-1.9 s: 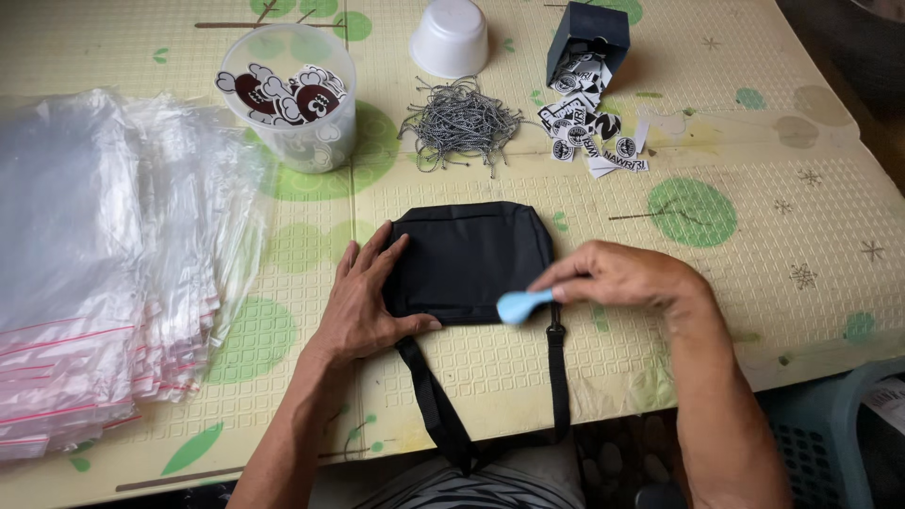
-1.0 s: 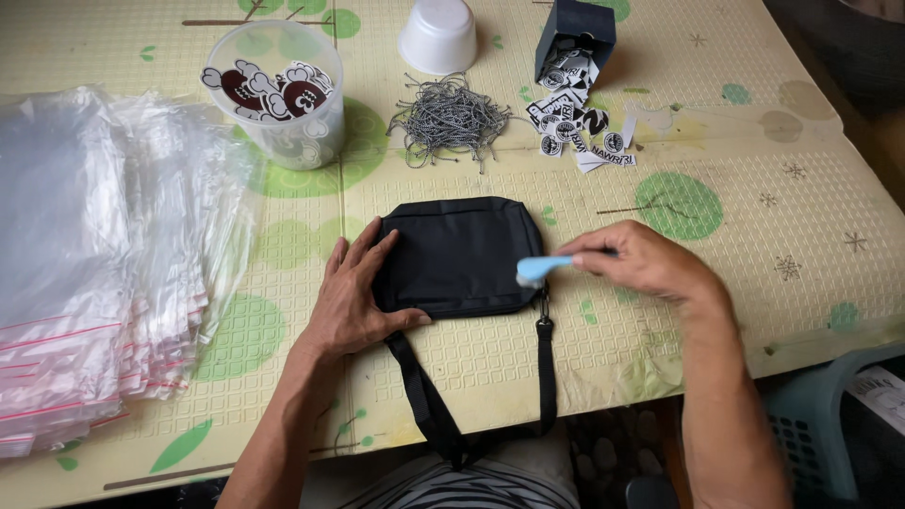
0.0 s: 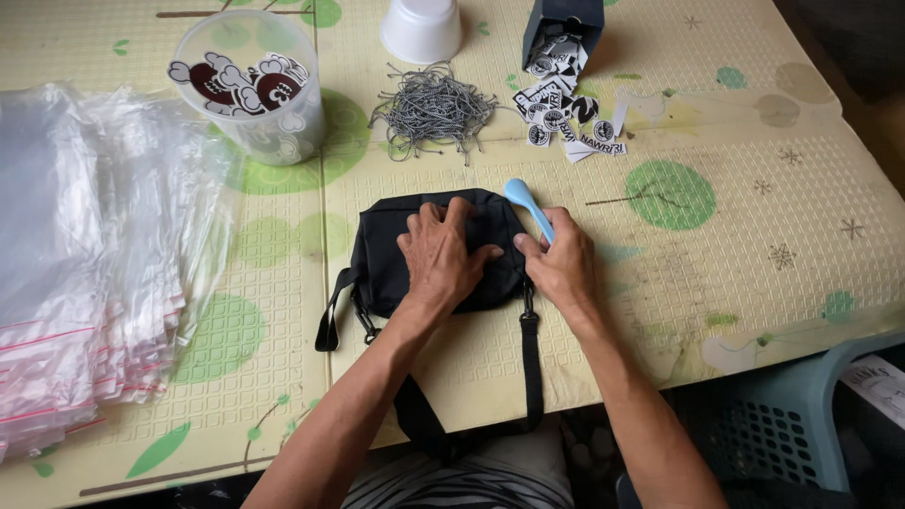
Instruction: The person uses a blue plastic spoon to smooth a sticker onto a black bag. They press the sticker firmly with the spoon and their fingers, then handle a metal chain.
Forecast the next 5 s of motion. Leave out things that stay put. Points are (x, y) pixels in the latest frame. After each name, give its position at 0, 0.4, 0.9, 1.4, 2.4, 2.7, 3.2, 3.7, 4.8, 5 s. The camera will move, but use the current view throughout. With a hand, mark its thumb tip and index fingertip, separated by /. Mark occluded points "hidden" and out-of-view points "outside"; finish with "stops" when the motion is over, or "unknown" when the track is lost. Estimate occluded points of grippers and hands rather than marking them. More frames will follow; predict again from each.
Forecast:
small light blue brush: (530, 205) (533, 200) (526, 246) (535, 298) (506, 249) (510, 252) (511, 285) (390, 225) (380, 247) (391, 290)
left hand: (497, 255)/(467, 218) (495, 252)/(499, 222) (493, 257)/(493, 205) (492, 256)/(487, 209) (504, 287)/(490, 208) (496, 289)/(503, 221) (483, 284)/(489, 220) (360, 257)/(337, 243) (345, 261)/(337, 251) (346, 261)/(342, 247)
right hand: (520, 238)/(538, 223) (517, 239)/(545, 196) (540, 256)/(529, 242) (564, 278)/(541, 286) (516, 261)/(537, 277) (526, 264)/(534, 271) (553, 292)/(523, 283) (380, 257)/(419, 242) (404, 259)/(381, 237) (410, 261)/(385, 243)

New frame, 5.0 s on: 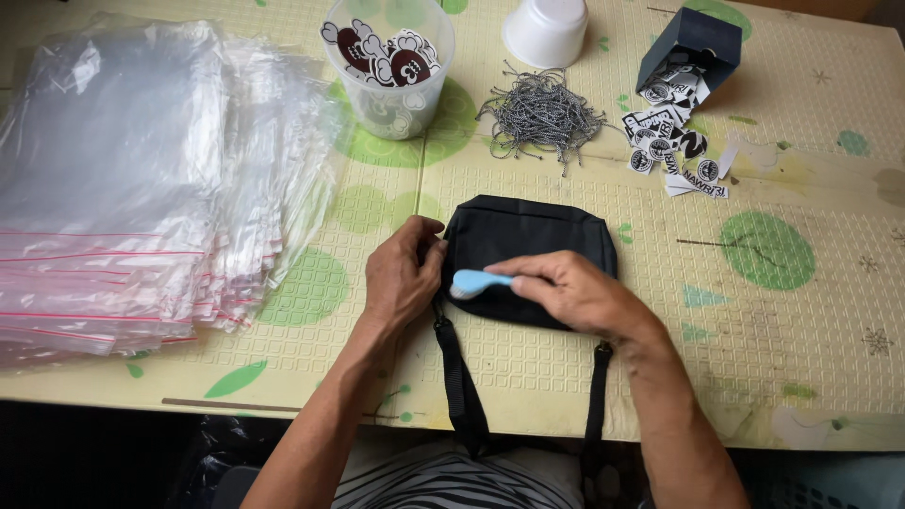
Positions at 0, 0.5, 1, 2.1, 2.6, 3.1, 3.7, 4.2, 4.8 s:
small light blue brush: (484, 281) (535, 205) (524, 206) (495, 185) (667, 204) (658, 227) (640, 269) (610, 300) (528, 320)
left hand: (441, 244)/(439, 230) (463, 214)/(463, 205) (504, 264)/(481, 225) (506, 273)/(487, 221) (572, 251)/(555, 216) (594, 214)/(571, 210) (576, 227)/(566, 218) (579, 223)/(571, 215) (593, 210)/(578, 220)
right hand: (509, 258)/(486, 235) (550, 227)/(541, 197) (541, 225)/(530, 198) (514, 203)/(501, 187) (683, 238)/(675, 204) (675, 256)/(667, 228) (673, 286)/(646, 274) (646, 321)/(616, 300) (549, 356)/(543, 316)

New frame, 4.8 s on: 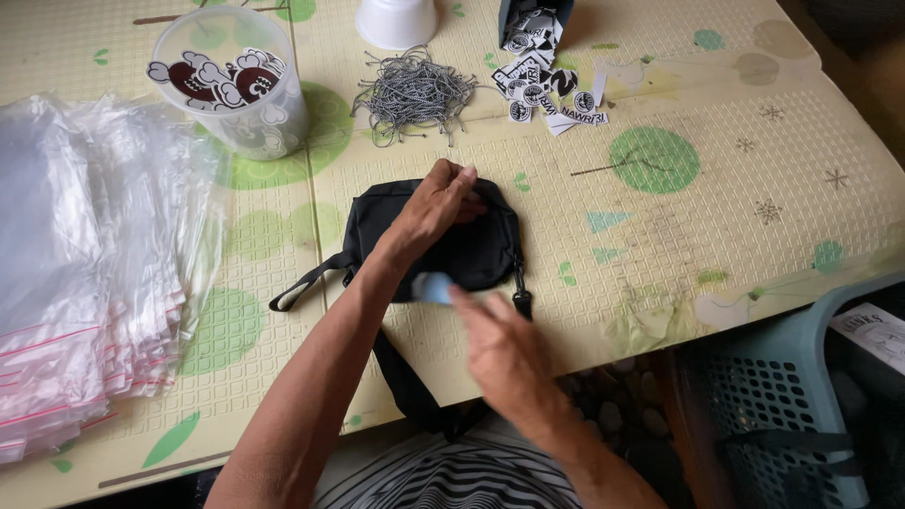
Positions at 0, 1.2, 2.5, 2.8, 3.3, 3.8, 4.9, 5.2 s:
small light blue brush: (440, 291) (504, 281) (523, 278) (586, 249) (386, 276) (361, 284) (348, 296) (355, 289)
left hand: (471, 170)/(466, 184) (427, 233)/(424, 241) (427, 226)/(435, 242) (422, 222)/(430, 241) (389, 324)/(344, 290) (338, 310)/(331, 279) (329, 314)/(327, 278) (340, 331)/(316, 280)
right hand: (469, 318)/(452, 283) (526, 306)/(515, 278) (540, 307)/(533, 279) (601, 283)/(602, 250) (413, 295)/(391, 271) (392, 300)/(370, 280) (379, 308)/(357, 294) (385, 302)/(367, 286)

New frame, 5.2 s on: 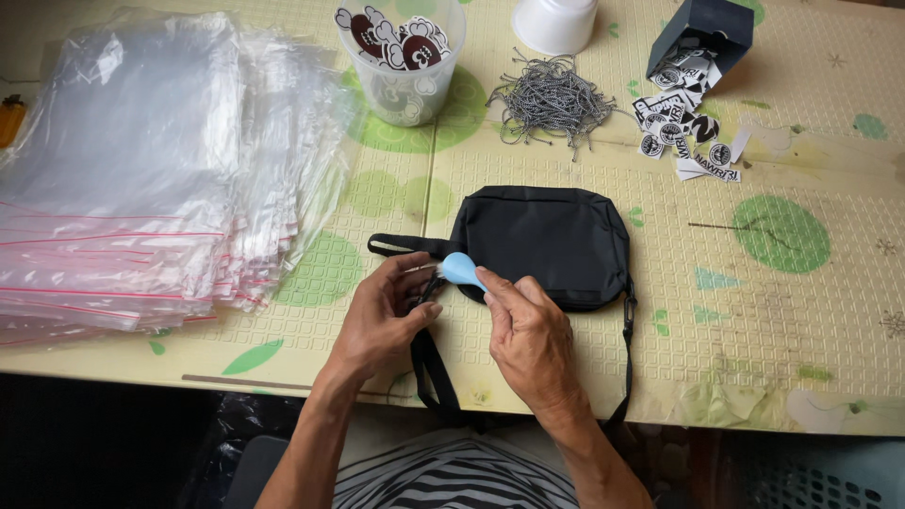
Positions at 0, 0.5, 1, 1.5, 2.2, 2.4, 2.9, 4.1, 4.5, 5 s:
small light blue brush: (465, 273) (451, 303) (453, 288) (465, 292) (456, 290) (451, 318) (450, 293) (463, 295) (444, 290) (441, 296)
left hand: (439, 309)/(425, 253) (439, 319)/(406, 287) (441, 320)/(406, 296) (438, 340)/(442, 330) (433, 339)/(438, 340) (440, 338)/(428, 349) (424, 333)/(418, 330) (424, 329)/(416, 302) (405, 305)/(411, 311) (407, 313)/(410, 315)
right hand: (491, 295)/(477, 274) (475, 329)/(459, 299) (476, 310)/(463, 283) (492, 315)/(477, 286) (480, 314)/(467, 283) (483, 336)/(462, 311) (480, 317)/(464, 286) (488, 326)/(479, 292) (467, 319)/(457, 287) (460, 327)/(454, 291)

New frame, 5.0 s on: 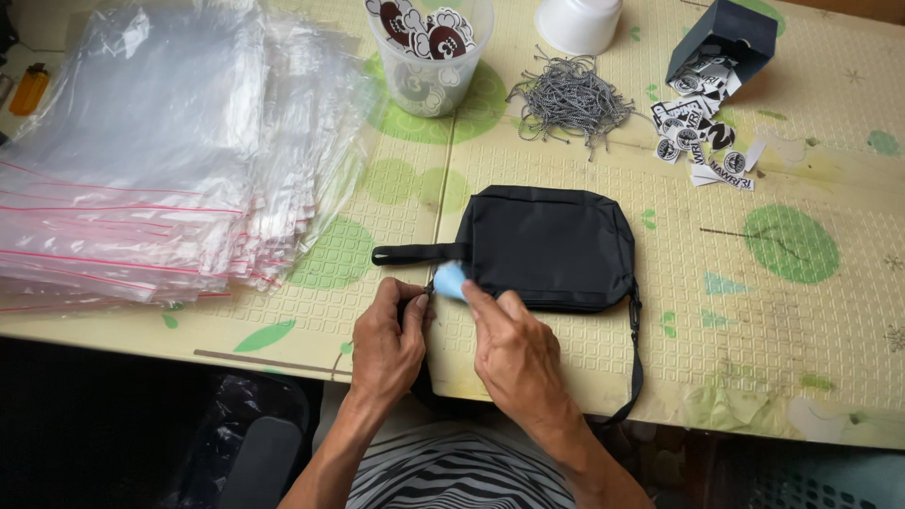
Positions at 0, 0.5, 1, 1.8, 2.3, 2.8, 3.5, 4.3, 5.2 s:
small light blue brush: (455, 284) (695, 300) (701, 315) (672, 293) (676, 289) (683, 289) (653, 308) (707, 301) (711, 316)
left hand: (420, 299)/(423, 301) (563, 315)/(558, 296) (612, 319)/(627, 301) (615, 313)/(617, 287) (614, 310)/(615, 284) (611, 309)/(620, 282) (611, 315)/(599, 290) (622, 306)/(618, 293) (624, 286)/(624, 302)
right hand: (473, 315)/(468, 280) (712, 336)/(710, 307) (716, 349)/(713, 320) (695, 324)/(681, 293) (697, 319)/(686, 290) (696, 326)/(703, 292) (674, 341)/(667, 308) (721, 339)/(725, 307) (729, 355)/(728, 322)

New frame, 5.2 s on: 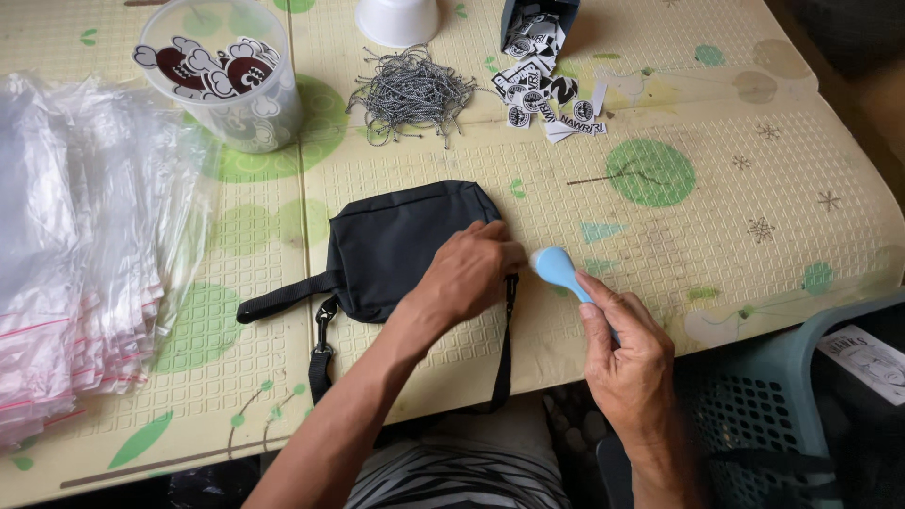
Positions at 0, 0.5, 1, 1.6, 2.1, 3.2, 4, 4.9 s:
small light blue brush: (564, 274) (530, 270) (532, 267) (566, 307) (512, 334) (584, 289) (538, 205) (357, 290)
black sling bag with strap: (416, 250) (415, 249) (415, 250) (417, 249) (418, 250) (490, 247) (403, 258) (406, 262)
left hand: (500, 263)/(504, 280) (528, 255)/(530, 242) (516, 219)/(530, 226) (503, 228)/(524, 214) (502, 228)/(523, 214) (551, 249)/(551, 225) (304, 295)/(298, 265) (329, 299)/(319, 272)
right hand: (589, 306)/(580, 275) (557, 290)/(538, 273) (557, 290)/(538, 265) (600, 323)/(576, 298) (537, 348)/(516, 324) (581, 290)/(572, 312) (537, 231)/(543, 234) (390, 291)/(363, 285)

